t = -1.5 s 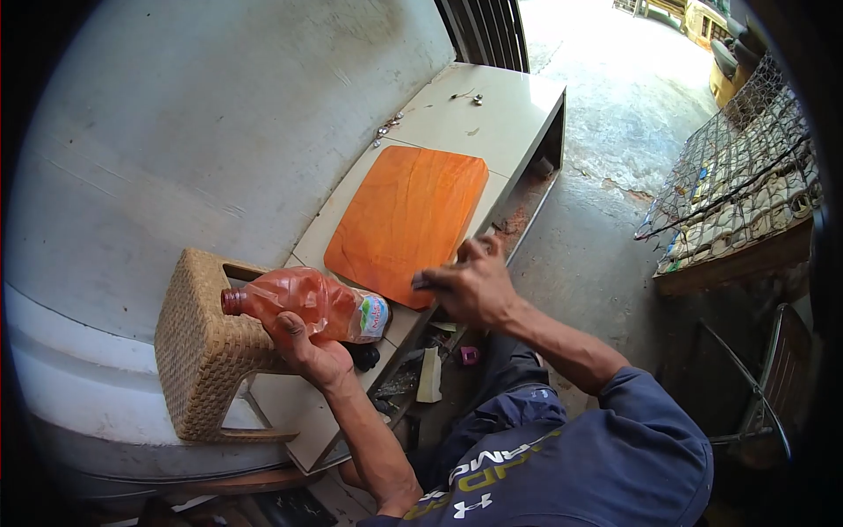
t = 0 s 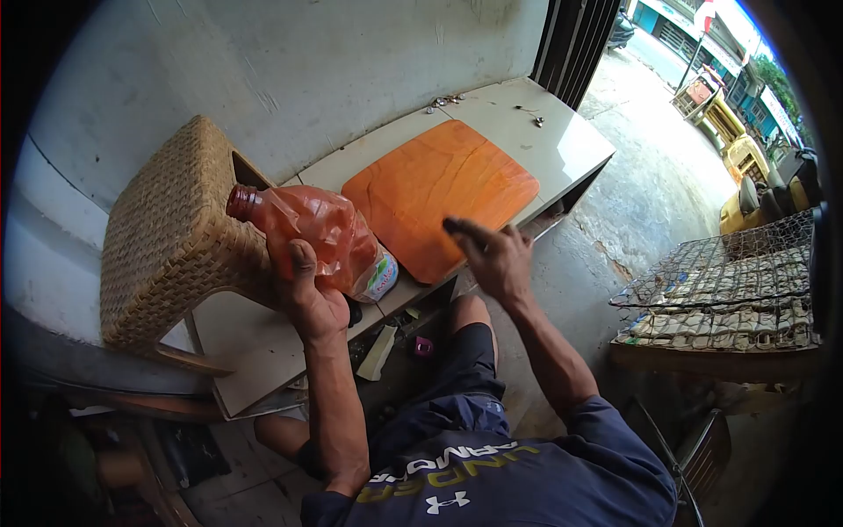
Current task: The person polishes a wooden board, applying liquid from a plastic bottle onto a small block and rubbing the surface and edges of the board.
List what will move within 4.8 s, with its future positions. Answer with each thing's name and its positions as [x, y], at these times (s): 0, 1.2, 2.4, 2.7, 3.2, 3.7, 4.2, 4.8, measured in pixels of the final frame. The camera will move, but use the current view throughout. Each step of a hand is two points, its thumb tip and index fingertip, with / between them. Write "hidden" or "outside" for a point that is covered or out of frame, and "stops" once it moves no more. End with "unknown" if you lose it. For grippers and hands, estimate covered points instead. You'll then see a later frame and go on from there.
crumpled plastic bottle of orange liquid: [320, 241] [306, 242] [450, 244] [464, 237] [437, 234] [340, 199] [310, 205] [302, 212]
small dark polishing block: [456, 228] [471, 188] [589, 202] [627, 250] [604, 235] [479, 165] [416, 221] [466, 154]
left hand: [298, 243]/[275, 208] [295, 249]/[282, 218] [498, 260]/[468, 188] [555, 266]/[560, 200] [532, 258]/[529, 197] [360, 179]/[335, 148] [295, 189]/[282, 158] [287, 213]/[269, 178]
right hand: [459, 240]/[459, 221] [470, 194]/[477, 186] [588, 224]/[579, 188] [632, 254]/[621, 233] [611, 237]/[598, 218] [481, 158]/[477, 167] [424, 216]/[430, 205] [462, 152]/[467, 158]

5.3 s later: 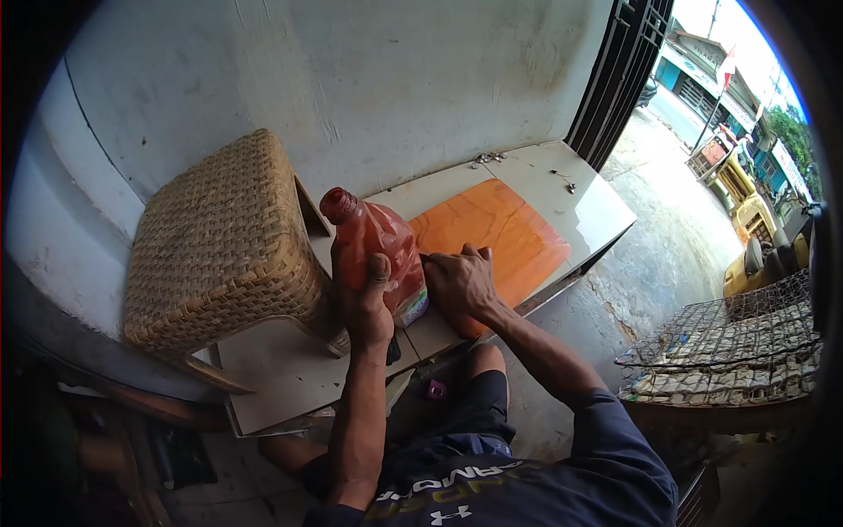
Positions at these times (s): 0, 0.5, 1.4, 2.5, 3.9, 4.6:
crumpled plastic bottle of orange liquid: [377, 254] [369, 290] [361, 337] [436, 288] [547, 279] [541, 283]
small dark polishing block: [428, 261] [398, 235] [460, 313] [510, 332] [559, 323] [615, 338]
orange wooden board: [487, 250] [489, 253] [479, 249] [511, 236] stops
left hand: [378, 259]/[352, 215] [382, 309]/[336, 262] [378, 370]/[298, 304] [452, 282]/[399, 237] [563, 283]/[520, 225] [570, 336]/[597, 293]
right hand: [441, 257]/[441, 249] [395, 248]/[392, 244] [476, 320]/[468, 309] [511, 338]/[514, 327] [561, 328]/[559, 315] [614, 347]/[613, 328]

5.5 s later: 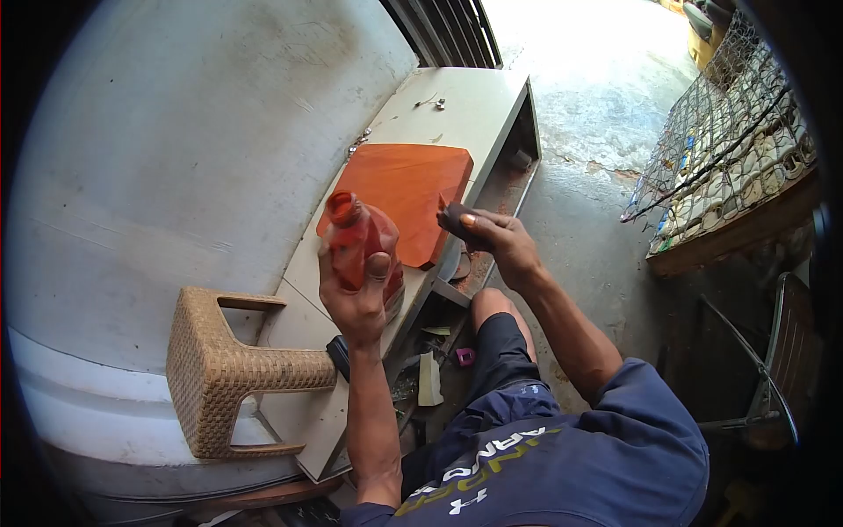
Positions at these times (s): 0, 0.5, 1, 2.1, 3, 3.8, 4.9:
crumpled plastic bottle of orange liquid: [364, 250] [337, 261] [332, 265] [335, 267] [337, 268] [340, 272] [337, 279]
small dark polishing block: [458, 223] [459, 230] [480, 174] [471, 190] [426, 110] [482, 235] [512, 186]
left hand: [389, 256]/[346, 218] [312, 272]/[287, 239] [308, 281]/[288, 245] [306, 281]/[280, 253] [305, 286]/[282, 251] [291, 285]/[296, 250] [287, 296]/[282, 259]
right hand: [467, 219]/[454, 215] [463, 234]/[460, 227] [475, 186]/[472, 178] [474, 191]/[471, 182] [427, 104]/[426, 106] [485, 239]/[481, 233] [516, 187]/[515, 181]

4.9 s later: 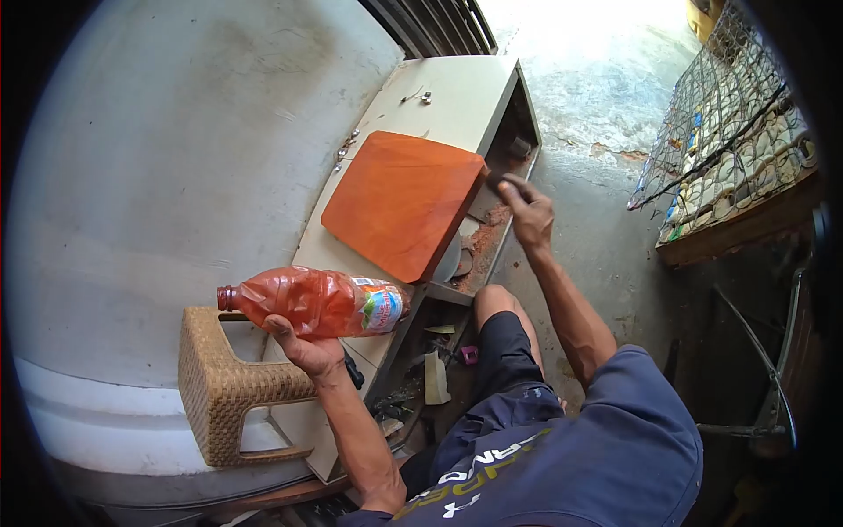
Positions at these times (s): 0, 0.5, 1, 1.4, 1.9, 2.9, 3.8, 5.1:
crumpled plastic bottle of orange liquid: [316, 302] [278, 399] [323, 447] [321, 418] [323, 395] [482, 273] [474, 275] [471, 245]
small dark polishing block: [501, 184] [318, 251] [330, 230] [408, 267] [305, 237] [332, 250] [338, 220] [398, 211]
left hand: [265, 325]/[265, 284] [266, 438]/[248, 394] [314, 486]/[317, 423] [297, 460]/[313, 402] [329, 400]/[321, 372] [505, 275]/[480, 297] [497, 265]/[458, 290] [489, 231]/[459, 259]
right hand: [504, 185]/[504, 178] [323, 254]/[313, 236] [329, 235]/[333, 225] [417, 270]/[405, 266] [295, 237]/[311, 225] [341, 240]/[328, 253] [349, 217]/[335, 222] [407, 203]/[392, 211]

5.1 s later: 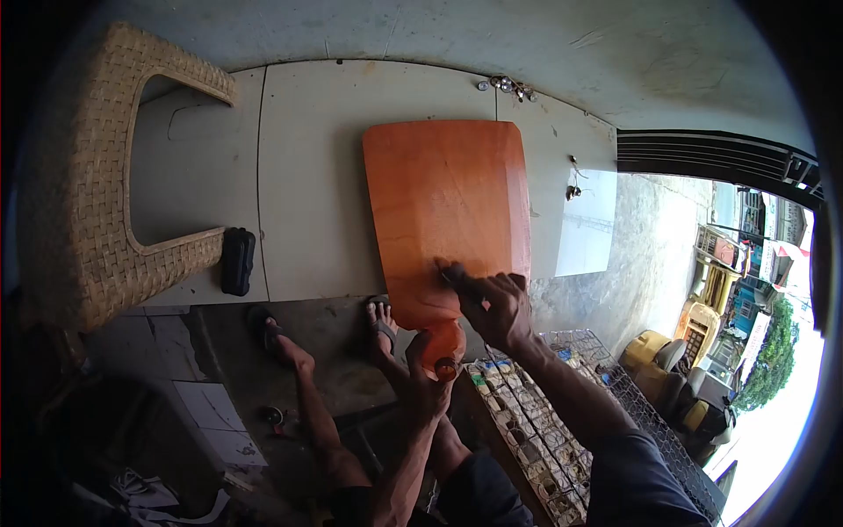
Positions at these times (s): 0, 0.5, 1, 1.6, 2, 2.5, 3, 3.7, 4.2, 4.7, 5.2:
crumpled plastic bottle of orange liquid: [441, 348] [450, 344] [456, 344] [461, 346] [447, 344] [442, 345] [438, 344] [436, 337] [424, 337] [408, 346] [403, 360]
small dark polishing block: [456, 277] [472, 292] [481, 294] [529, 232] [501, 297] [516, 287] [539, 239] [579, 173] [482, 316] [570, 208] [467, 324]
orange wooden board: [448, 217] [448, 217] [448, 217] [448, 217] [448, 217] [448, 217] [448, 217] [448, 217] [448, 217] [453, 204] [422, 212]
left hand: [458, 365]/[424, 335] [471, 362]/[434, 334] [481, 361]/[443, 329] [478, 363]/[448, 333] [466, 359]/[431, 329] [459, 367]/[424, 335] [454, 362]/[420, 333] [449, 357]/[418, 321] [435, 353]/[409, 322] [425, 368]/[393, 333] [418, 380]/[385, 347]
right hand: [467, 286]/[455, 270] [483, 307]/[468, 286] [494, 305]/[477, 288] [528, 246]/[523, 223] [509, 303]/[502, 285] [520, 297]/[520, 281] [550, 246]/[544, 245] [584, 185]/[578, 180] [485, 332]/[483, 323] [574, 215]/[569, 216] [481, 325]/[470, 327]

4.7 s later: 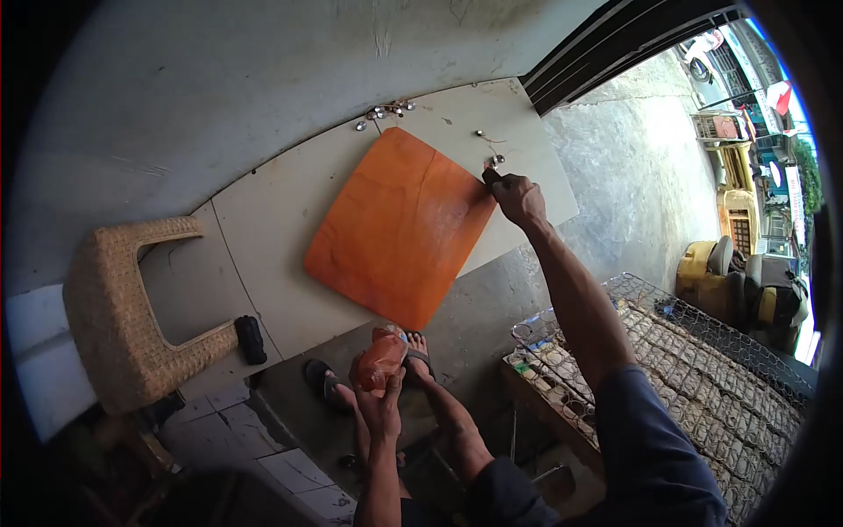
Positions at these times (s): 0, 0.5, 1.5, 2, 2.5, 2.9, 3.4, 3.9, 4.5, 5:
crumpled plastic bottle of orange liquid: [379, 360] [385, 372] [330, 390] [336, 380] [350, 364] [363, 357] [368, 351] [364, 354] [350, 359] [336, 367]
small dark polishing block: [493, 179] [439, 325] [350, 335] [364, 298] [377, 269] [404, 315] [410, 333] [404, 251] [396, 365] [386, 312]
orange wooden board: [400, 228] [370, 248] [345, 232] stops
left hand: [396, 373]/[367, 353] [400, 385]/[370, 366] [342, 405]/[321, 384] [347, 393]/[327, 373] [365, 381]/[342, 361] [374, 370]/[352, 350] [381, 368]/[360, 347] [373, 365]/[360, 349] [360, 370]/[341, 350] [346, 381]/[326, 363]
right hand: [496, 184]/[499, 186] [448, 321]/[447, 326] [362, 345]/[349, 332] [376, 312]/[365, 295] [393, 298]/[382, 276] [416, 322]/[409, 301] [420, 344]/[415, 315] [416, 271]/[410, 252] [424, 354]/[415, 333] [400, 328]/[390, 308]

